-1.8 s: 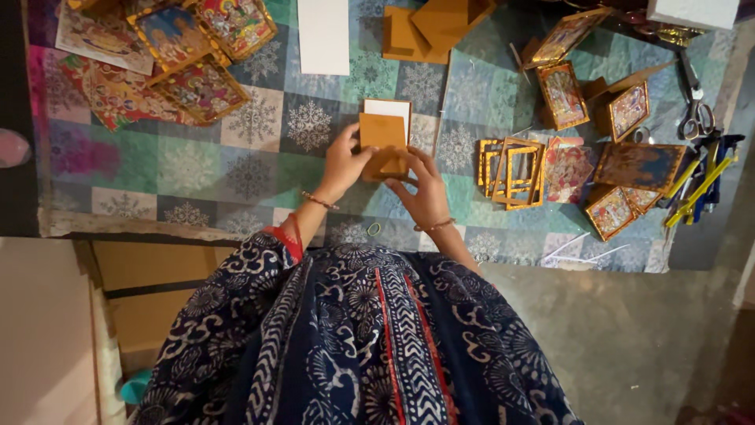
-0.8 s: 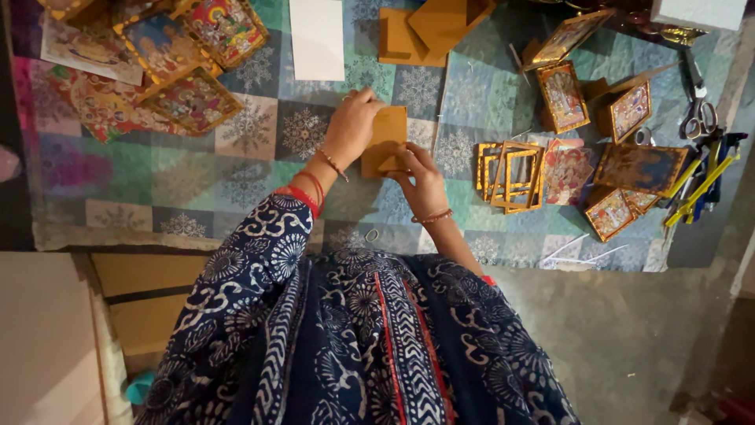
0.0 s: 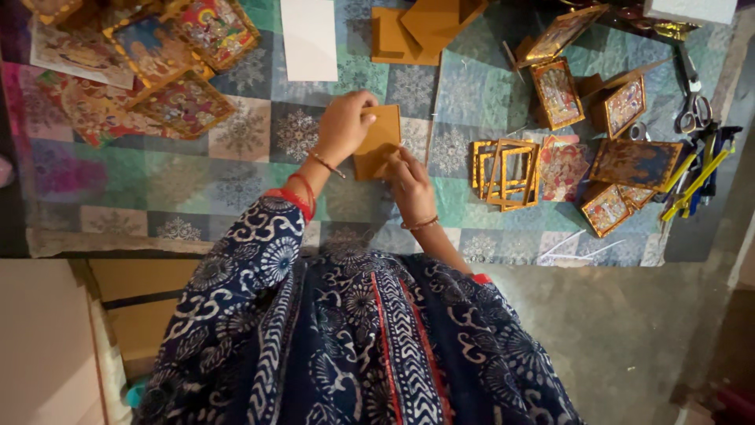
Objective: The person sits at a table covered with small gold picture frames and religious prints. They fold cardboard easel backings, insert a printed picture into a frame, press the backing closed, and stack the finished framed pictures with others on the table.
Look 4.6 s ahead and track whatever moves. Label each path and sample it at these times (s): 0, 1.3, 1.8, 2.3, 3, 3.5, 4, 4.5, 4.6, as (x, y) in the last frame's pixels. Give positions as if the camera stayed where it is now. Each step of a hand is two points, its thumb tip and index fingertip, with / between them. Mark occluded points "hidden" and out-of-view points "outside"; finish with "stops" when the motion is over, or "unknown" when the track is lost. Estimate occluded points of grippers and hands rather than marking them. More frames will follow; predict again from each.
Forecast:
gold framed deity picture: (377, 142) (344, 149) (366, 129) (366, 128) (362, 125) (364, 123) stops
brown cardboard easel backing: (377, 142) (344, 149) (366, 126) (366, 125) (363, 124) (364, 122) stops
left hand: (374, 117)/(372, 106) (331, 116)/(327, 108) (351, 156)/(351, 147) (352, 157)/(351, 147) (360, 159)/(349, 141) (360, 156)/(348, 137) (359, 154)/(353, 139) (354, 152)/(357, 141) (352, 151)/(356, 142)
right hand: (394, 175)/(390, 153) (377, 168)/(372, 159) (388, 157)/(387, 146) (385, 157)/(386, 145) (384, 153)/(384, 144) (385, 151)/(383, 144) (387, 158)/(384, 150) stops

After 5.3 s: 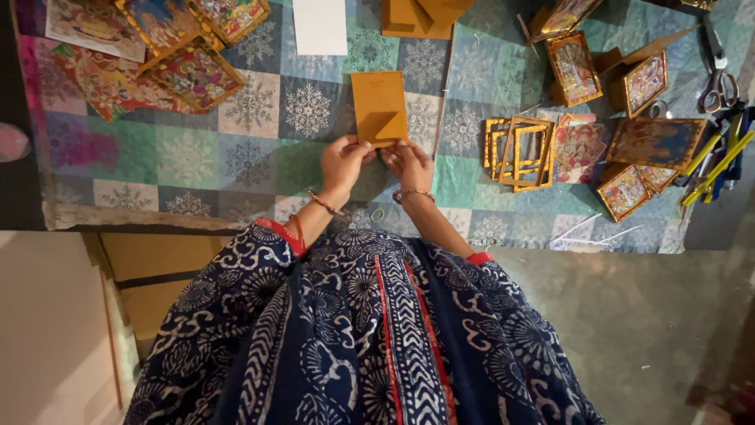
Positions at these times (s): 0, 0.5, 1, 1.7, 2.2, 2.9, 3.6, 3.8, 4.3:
gold framed deity picture: (380, 109) (380, 110) (379, 110) (397, 137) (383, 141) (383, 103) (353, 41) (312, 2) (263, 86)
brown cardboard easel backing: (380, 107) (380, 109) (380, 109) (397, 137) (383, 141) hidden hidden hidden hidden
pink deity print with white back: (321, 24) (321, 24) (321, 24) (321, 24) (321, 24) (321, 24) (321, 24) (321, 24) outside
left hand: (368, 140)/(369, 138) (373, 144)/(369, 136) (375, 144)/(368, 135) (378, 138)/(380, 115) (366, 111)/(367, 108) (339, 81)/(362, 75) (332, 79)/(328, 64) (298, 46)/(292, 33) (259, 144)/(251, 133)
right hand: (403, 141)/(397, 139) (394, 143)/(392, 139) (391, 146)/(390, 142) (419, 121)/(414, 116) (404, 126)/(399, 125) (391, 145)/(393, 137) (397, 118)/(394, 109) (386, 124)/(384, 116) (298, 65)/(347, 6)

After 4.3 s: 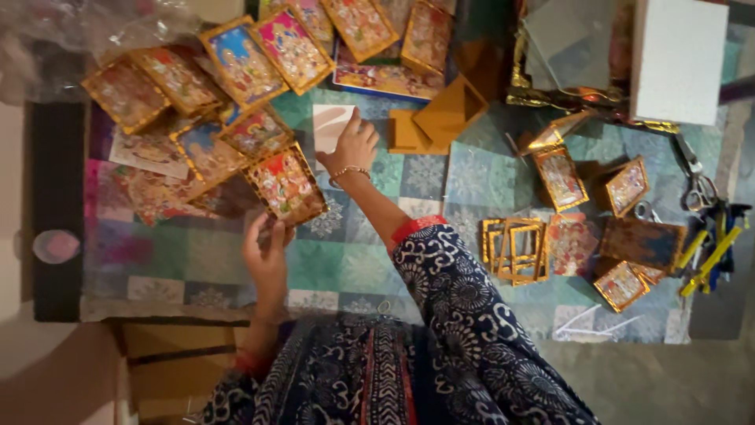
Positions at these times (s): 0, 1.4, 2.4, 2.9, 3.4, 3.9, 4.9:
gold framed deity picture: (287, 185) (222, 120) (239, 123) stops
pink deity print with white back: (334, 130) (462, 215) (453, 207) stops
small gold picture frame: (526, 251) (526, 251) (530, 252) (397, 225) (383, 207) stops
left hand: (278, 224)/(271, 214) (287, 106)/(270, 89) (322, 199)/(310, 180) (372, 224)/(382, 210) (378, 274)/(386, 245) (377, 266)/(380, 237) (379, 262)/(383, 235)
right hand: (316, 152)/(361, 106) (460, 228)/(453, 214) (536, 252)/(540, 246) (425, 216)/(423, 204) (508, 48)/(567, 9) (480, 69)/(552, 12) (527, 112)/(526, 75)

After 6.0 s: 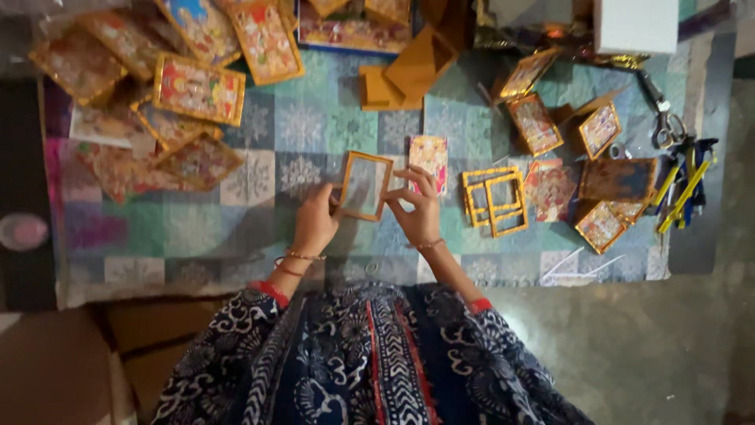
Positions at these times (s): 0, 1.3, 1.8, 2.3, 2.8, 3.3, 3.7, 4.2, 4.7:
left hand: (340, 205)/(339, 189) (347, 194)/(344, 179) (348, 197)/(347, 182) (348, 198)/(347, 184) (348, 199)/(347, 185) (349, 199)/(348, 186) (349, 201)/(348, 187) (358, 197)/(354, 187) (358, 192)/(356, 180)
right hand: (388, 199)/(388, 195) (388, 194)/(388, 185) (388, 190)/(389, 181) (389, 189)/(396, 180) (392, 189)/(399, 183) (393, 188)/(398, 185) (391, 193)/(395, 187) (395, 192)/(399, 178) (389, 194)/(387, 188)

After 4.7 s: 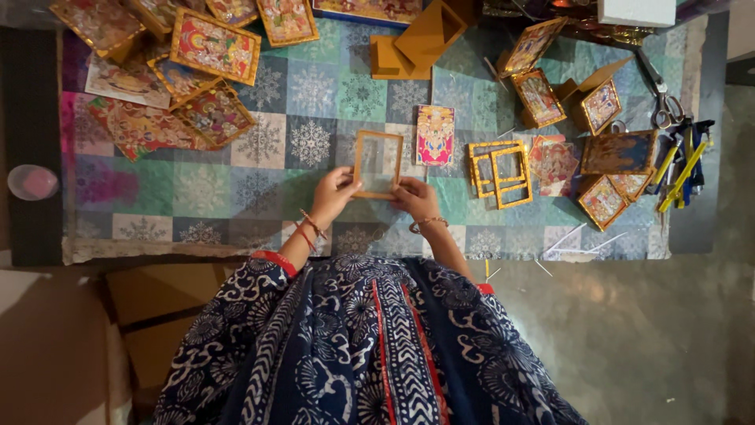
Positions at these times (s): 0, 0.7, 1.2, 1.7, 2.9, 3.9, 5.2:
pink deity print with white back: (435, 135) (435, 135) (432, 134) (395, 150) (371, 165) (376, 166) (375, 172)
left hand: (362, 179)/(360, 168) (362, 188)/(355, 174) (354, 178)/(345, 167) (374, 173)/(377, 141) (356, 188)/(348, 165) (360, 190)/(357, 162) (365, 199)/(358, 166)
right hand: (392, 182)/(390, 177) (395, 147)/(393, 143) (408, 153)/(451, 127) (412, 160)/(406, 153) (377, 173)/(403, 154) (383, 175)/(406, 163) (427, 56)/(451, 65)

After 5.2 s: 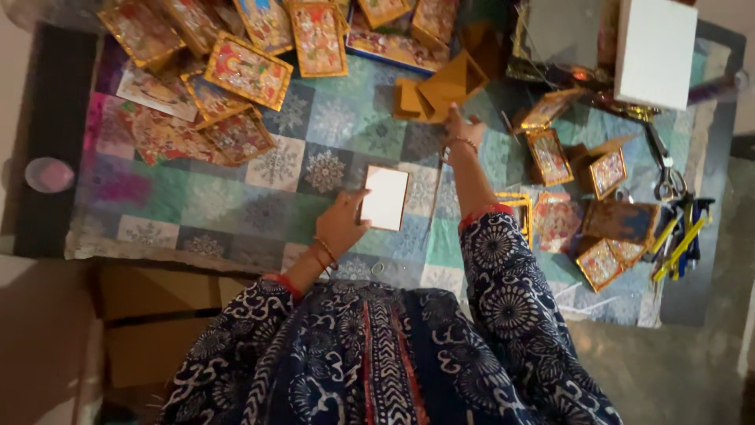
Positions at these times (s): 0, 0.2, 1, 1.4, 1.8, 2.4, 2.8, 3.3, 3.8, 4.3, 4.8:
pink deity print with white back: (383, 198) (384, 201) (386, 176) (390, 168) (397, 168) (396, 173) hidden hidden hidden hidden hidden
small gold picture frame: (385, 198) (385, 201) (387, 184) (387, 194) (387, 196) (384, 200) (384, 199) (383, 200) (382, 201) (391, 185) (386, 176)
brown cardboard easel backing: (452, 83) (452, 87) (380, 217) (386, 201) (386, 199) (385, 201) (385, 200) (384, 200) (384, 201) (393, 186) (387, 175)
left hand: (370, 223)/(368, 191) (369, 225)/(367, 193) (371, 205)/(366, 180) (372, 172)/(372, 154) (380, 168)/(393, 162) (378, 174)/(388, 170) (378, 177)/(389, 171) (383, 180)/(388, 169) (391, 178)/(390, 168) (376, 204)/(369, 173) (368, 200)/(369, 184)
right hand: (448, 96)/(470, 106) (446, 98)/(458, 97) (383, 242)/(393, 213) (384, 233)/(392, 212) (387, 229)/(393, 208) (383, 233)/(388, 212) (380, 231)/(386, 210) (385, 232)/(388, 214) (385, 232)/(385, 218) (387, 217)/(399, 196) (397, 207)/(396, 201)

